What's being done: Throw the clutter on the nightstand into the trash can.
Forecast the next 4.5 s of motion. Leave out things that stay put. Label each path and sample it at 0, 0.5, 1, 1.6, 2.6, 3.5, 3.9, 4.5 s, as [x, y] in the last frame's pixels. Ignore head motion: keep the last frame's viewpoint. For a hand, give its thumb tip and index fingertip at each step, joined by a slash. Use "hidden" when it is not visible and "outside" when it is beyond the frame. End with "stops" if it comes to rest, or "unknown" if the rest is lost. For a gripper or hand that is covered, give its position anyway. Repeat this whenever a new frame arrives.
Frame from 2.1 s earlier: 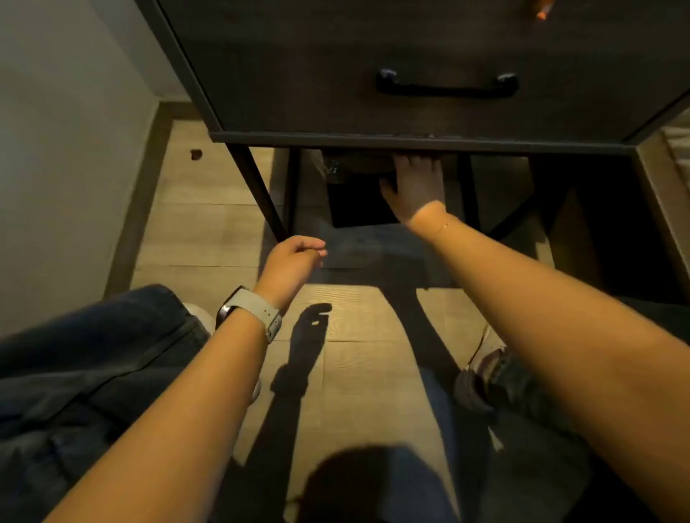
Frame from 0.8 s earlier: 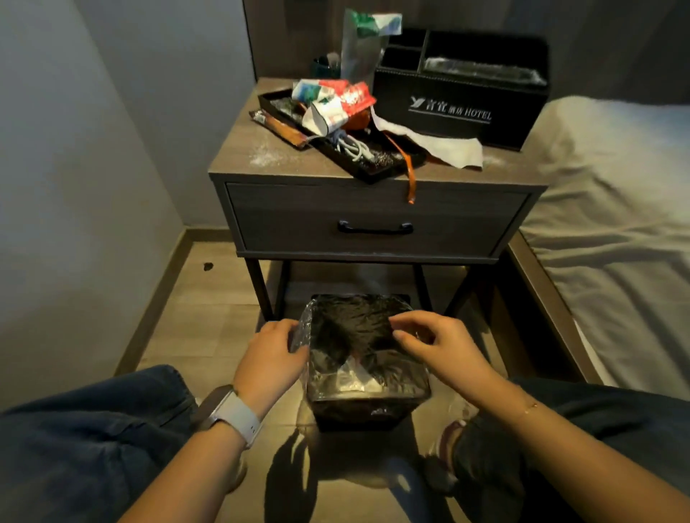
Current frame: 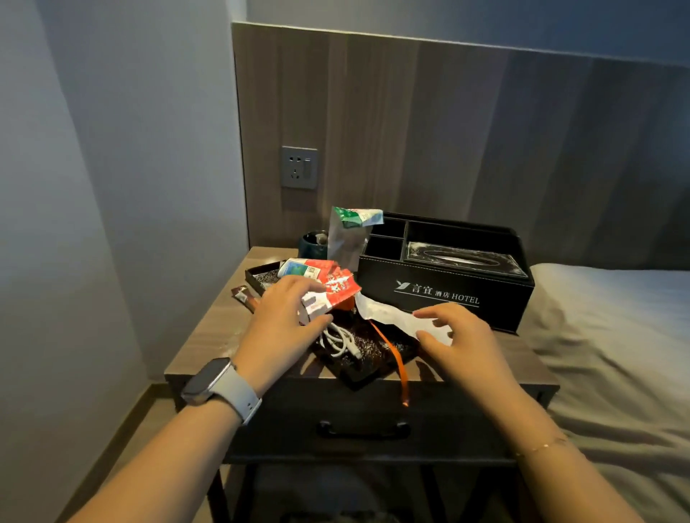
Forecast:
red and white bottle label: [329, 293] [325, 273] [326, 307] outside outside stops
long red and white bottle label: [401, 319] [402, 296] [451, 333] [361, 519] outside stops
narrow brown snack wrapper: [245, 297] [245, 297] [245, 297] [245, 297] [245, 297] [273, 319] [268, 325] [270, 282]
orange wrapper with torn strip: [347, 305] [347, 305] [347, 305] [347, 305] [347, 305] [323, 294] [322, 286] [357, 260]
left hand: [333, 311]/[328, 286] [317, 280]/[321, 269] [302, 302]/[314, 290] outside outside/[344, 489] [277, 323]/[279, 302] [272, 325]/[267, 314] [261, 285]/[261, 287]
right hand: [420, 331]/[413, 309] [436, 315]/[429, 302] [482, 349]/[481, 329] outside [411, 452]/[398, 421] [334, 302]/[332, 282] [343, 294]/[352, 294] [394, 260]/[386, 262]

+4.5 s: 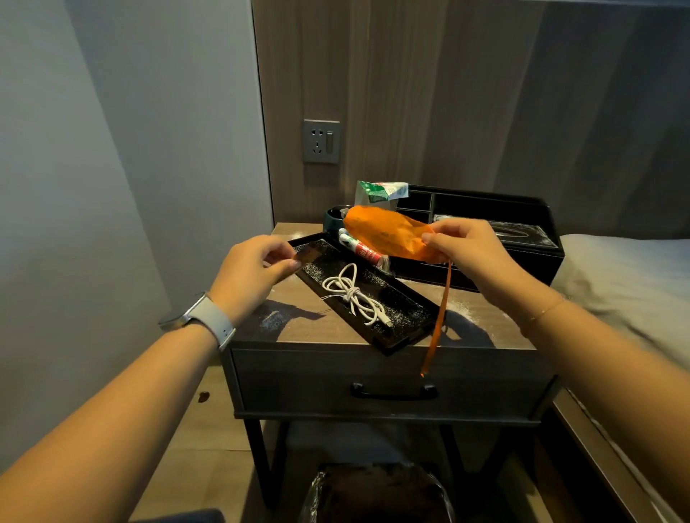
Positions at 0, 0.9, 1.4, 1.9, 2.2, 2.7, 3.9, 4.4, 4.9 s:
curled red and white bottle label: [364, 249] [364, 249] [364, 249] [364, 249] [364, 249] [365, 240] [362, 241] [386, 461] outside
narrow brown snack wrapper: [305, 256] outside hidden hidden hidden hidden hidden hidden hidden
orange wrapper with torn strip: [390, 233] outside outside stops
silver and green foil pouch: [378, 197] [378, 197] [378, 197] [378, 197] [378, 197] [377, 204] [418, 196] [453, 455] outside
left hand: [298, 259]/[298, 260] outside outside [370, 454]/[372, 437] [358, 320]/[362, 309] [353, 236]/[361, 225] [360, 241]/[357, 231] [383, 446]/[376, 432] outside/[357, 518]
right hand: [425, 233]/[416, 235] [460, 511]/[452, 519] [390, 481]/[389, 485] [432, 451]/[415, 432] [432, 327]/[418, 313] [405, 199]/[397, 187] [455, 185]/[460, 193] [469, 414]/[482, 423] [425, 503]/[429, 505]

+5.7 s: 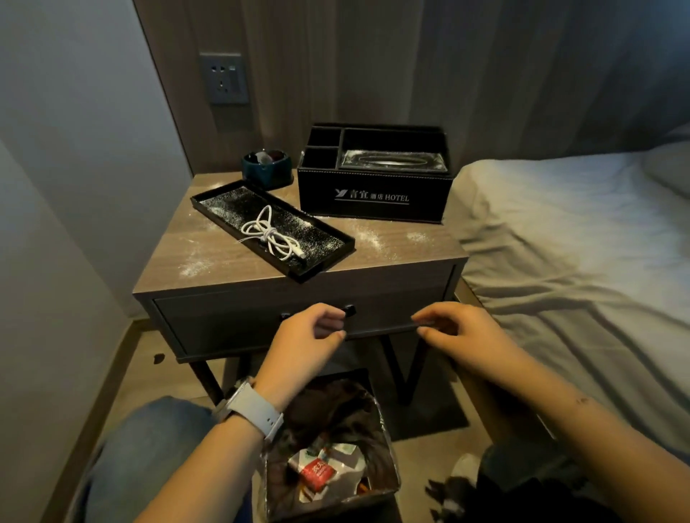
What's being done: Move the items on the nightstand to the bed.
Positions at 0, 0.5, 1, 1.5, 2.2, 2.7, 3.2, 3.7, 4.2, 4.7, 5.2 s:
black hotel tissue box organizer: [375, 173] [375, 173] [375, 176] [378, 181] [496, 160] [570, 166] [552, 183] [545, 176] stops
left hand: [343, 333]/[348, 316] [303, 201]/[305, 186] [315, 163]/[312, 173] [309, 162]/[319, 168] [497, 129]/[429, 153] [579, 128]/[529, 144] [548, 147]/[538, 164] [542, 181]/[540, 166] [361, 274]/[371, 252] [241, 300]/[241, 280] [272, 216]/[255, 212]
right hand: [417, 331]/[408, 317] [427, 205]/[427, 189] [432, 153]/[427, 178] [434, 160]/[422, 179] [587, 136]/[550, 159] [617, 157]/[621, 180] [588, 166]/[607, 197] [574, 202]/[574, 186] [429, 276]/[425, 253] [328, 246]/[338, 240] [335, 232]/[346, 242]

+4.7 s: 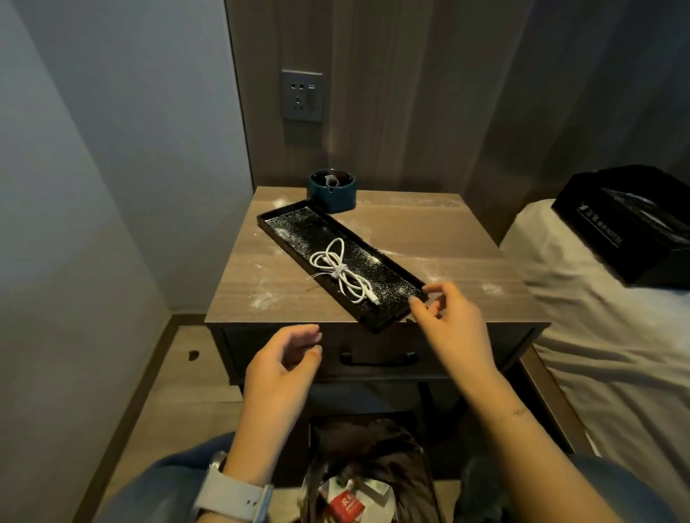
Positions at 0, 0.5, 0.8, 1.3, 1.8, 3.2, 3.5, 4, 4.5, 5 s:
black rectangular tray: [343, 265] [342, 266] [345, 265] [348, 265] [363, 270] outside outside outside outside outside
bundled white cable: [342, 271] [349, 273] [351, 277] [322, 257] [275, 280] hidden hidden hidden hidden [271, 280]
left hand: [319, 348]/[322, 329] [349, 253]/[329, 244] [353, 263]/[332, 252] [323, 242]/[307, 231] [281, 260]/[267, 252] outside outside/[689, 327] outside/[679, 312] outside [501, 311]/[512, 293]
right hand: [410, 297]/[419, 290] [410, 275]/[420, 288] [411, 267]/[423, 278] [415, 269]/[406, 275] [439, 277]/[424, 275] outside outside outside outside [591, 334]/[581, 306]

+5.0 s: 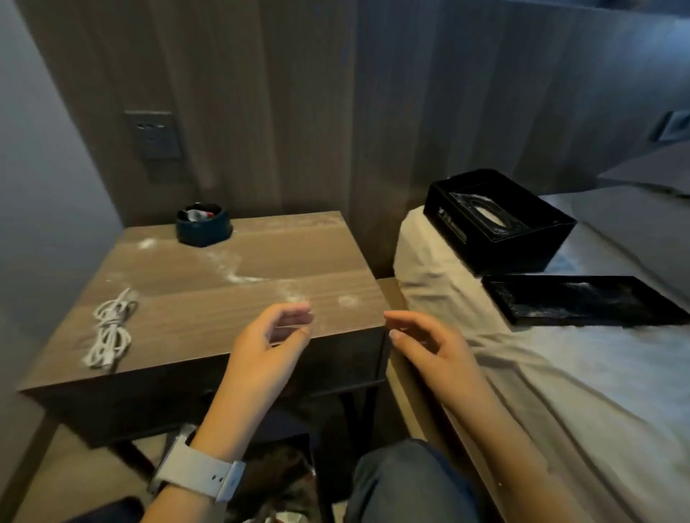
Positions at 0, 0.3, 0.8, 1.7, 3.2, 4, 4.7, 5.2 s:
bundled white cable: [110, 329] [110, 329] [105, 323] [66, 270] [93, 282] [97, 287] [232, 380] [458, 320]
teal ashtray: [203, 224] [203, 224] [203, 224] [203, 224] [203, 224] [214, 222] [361, 342] [556, 350]
rolled red and white bottle label: [199, 215] [199, 215] [199, 215] [199, 215] [199, 305] [220, 319] [255, 513] [255, 513]
left hand: [309, 326]/[316, 308] [150, 362]/[155, 339] [111, 327]/[88, 313] [56, 266]/[77, 263] [112, 289]/[103, 280] [112, 296]/[96, 283] [250, 408]/[229, 395] [471, 344]/[462, 341]
right hand: [391, 334]/[383, 309] [260, 357]/[252, 334] [154, 340]/[137, 329] [185, 227]/[209, 207] [163, 222]/[176, 231] [225, 217]/[233, 226] [399, 336]/[394, 353] [604, 351]/[594, 371]

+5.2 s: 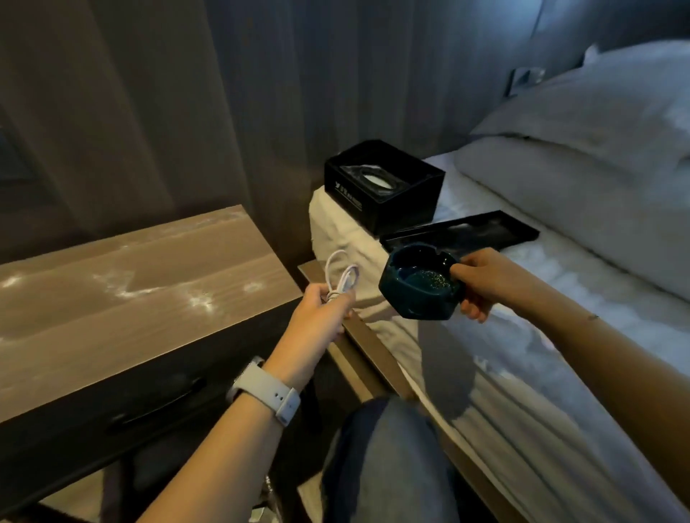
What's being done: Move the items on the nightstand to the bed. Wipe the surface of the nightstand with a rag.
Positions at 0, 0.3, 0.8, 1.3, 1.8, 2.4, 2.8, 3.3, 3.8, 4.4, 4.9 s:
bundled white cable: [341, 278] [435, 271] [490, 273] [480, 272] [480, 272] hidden hidden hidden hidden hidden hidden
teal ashtray: [422, 281] [510, 263] [521, 265] [533, 258] hidden hidden hidden hidden hidden hidden hidden
nightstand drawer with black handle: [156, 399] [156, 399] [156, 399] [156, 399] [156, 399] [167, 396] [178, 428] [154, 512] outside [158, 461] [159, 433]
beige textured rag: hidden hidden hidden hidden hidden hidden hidden [26, 522] [119, 497] [91, 365] [198, 399]
left hand: [351, 295]/[345, 294] [441, 269]/[432, 268] [501, 285]/[503, 280] [439, 302]/[443, 285] [177, 418]/[178, 391] [30, 505]/[21, 480] outside outside outside [19, 499]/[11, 496] [103, 479]/[39, 471]
right hand: [455, 272]/[451, 290] [543, 258]/[538, 275] [552, 262]/[547, 279] [489, 304]/[477, 293] [247, 408]/[236, 383] [133, 427]/[143, 410] [136, 459]/[141, 458] outside/[71, 515] [123, 507]/[106, 492] [149, 307]/[114, 295] [232, 313]/[194, 332]

